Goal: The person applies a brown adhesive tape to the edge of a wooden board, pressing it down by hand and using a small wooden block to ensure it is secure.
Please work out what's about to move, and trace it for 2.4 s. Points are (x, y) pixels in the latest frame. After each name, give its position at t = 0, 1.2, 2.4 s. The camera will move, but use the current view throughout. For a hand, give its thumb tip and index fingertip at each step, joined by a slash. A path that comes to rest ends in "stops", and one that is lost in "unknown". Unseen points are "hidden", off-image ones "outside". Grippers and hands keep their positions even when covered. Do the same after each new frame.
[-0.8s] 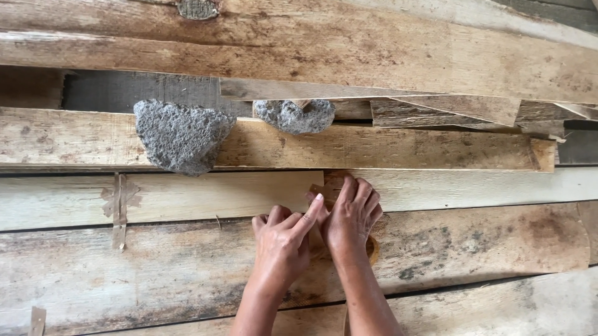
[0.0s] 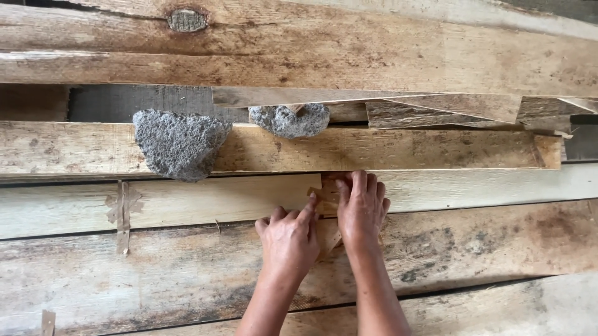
brown adhesive tape strip: (325, 202) (302, 210) outside
left hand: (315, 219)/(314, 193) (298, 223)/(298, 194) outside
right hand: (332, 186)/(351, 179) (354, 173)/(355, 173) outside

